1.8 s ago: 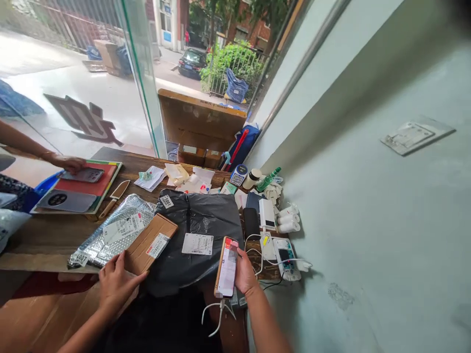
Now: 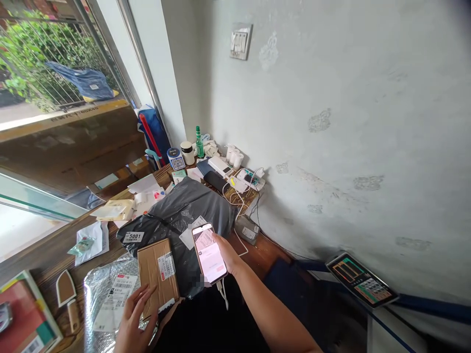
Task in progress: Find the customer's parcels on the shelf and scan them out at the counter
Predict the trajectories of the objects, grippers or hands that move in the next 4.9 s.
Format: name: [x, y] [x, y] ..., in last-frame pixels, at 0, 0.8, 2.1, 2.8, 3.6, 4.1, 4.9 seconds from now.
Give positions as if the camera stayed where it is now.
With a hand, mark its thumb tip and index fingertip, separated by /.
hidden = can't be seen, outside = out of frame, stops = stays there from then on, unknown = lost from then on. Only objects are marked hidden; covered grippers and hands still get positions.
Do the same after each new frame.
smartphone with white charging cable: [209, 253] [206, 248] [219, 231] [206, 226] [202, 226] stops
left hand: [153, 304]/[154, 287] [169, 279]/[171, 267] [208, 231]/[210, 226] [205, 244]/[195, 224] [204, 247]/[188, 224] [201, 240]/[189, 221] [202, 247]/[191, 221]
right hand: [210, 231]/[204, 238] [209, 240]/[206, 236] [218, 204]/[219, 209] [214, 239]/[201, 220] [210, 231]/[197, 217] [208, 239]/[197, 217] [203, 204]/[200, 216]

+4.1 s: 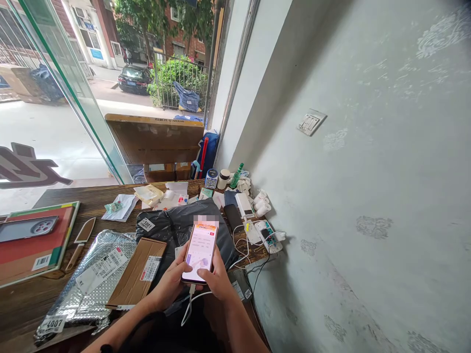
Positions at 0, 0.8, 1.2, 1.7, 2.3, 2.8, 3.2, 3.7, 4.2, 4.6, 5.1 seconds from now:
left hand: [193, 267]/[193, 240] [190, 274]/[194, 240] [188, 273]/[191, 239] [187, 275]/[192, 242] [189, 276]/[192, 241] [188, 276]/[193, 243] [187, 275]/[191, 242] [183, 274]/[183, 241] [177, 273]/[185, 240] [177, 276]/[185, 239] [175, 276]/[182, 239]
right hand: [199, 271]/[201, 242] [212, 235]/[204, 243] [211, 245]/[202, 249] [209, 244]/[203, 251] [211, 247]/[202, 249] [211, 245]/[203, 246] [209, 237]/[203, 240] [201, 241]/[195, 232] [198, 242]/[193, 232] [200, 235]/[192, 238] [200, 238]/[191, 243]

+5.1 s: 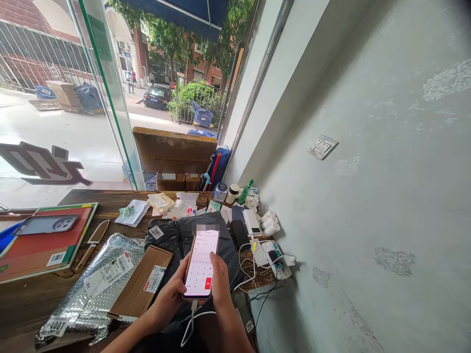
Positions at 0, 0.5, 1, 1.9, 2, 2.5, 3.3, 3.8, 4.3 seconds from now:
left hand: [183, 289]/[190, 250] [184, 289]/[188, 252] [191, 270]/[194, 250] [195, 264]/[194, 250] [194, 261]/[194, 250] [190, 261]/[192, 250] [188, 259]/[192, 247] [190, 261]/[196, 248] [138, 284]/[140, 281]
right hand: [211, 251]/[200, 255] [209, 258]/[205, 251] [206, 264]/[203, 250] [200, 279]/[201, 249] [201, 277]/[201, 247] [207, 268]/[202, 248] [215, 259]/[218, 233] [204, 252]/[203, 226] [205, 253]/[206, 226]

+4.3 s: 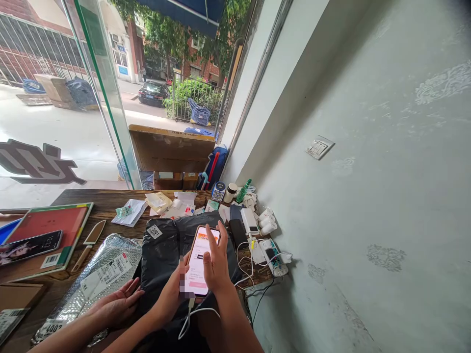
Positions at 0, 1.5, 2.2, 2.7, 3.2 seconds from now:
smartphone with white charging cable: [201, 261] [211, 261] stops
left hand: [137, 285]/[138, 282] [202, 265]/[203, 250] [204, 270]/[203, 251] [206, 274]/[202, 253] unknown
right hand: [205, 253]/[206, 226] [215, 256]/[214, 246] [226, 242]/[220, 239] [220, 236]/[220, 233] [219, 244]/[220, 238]

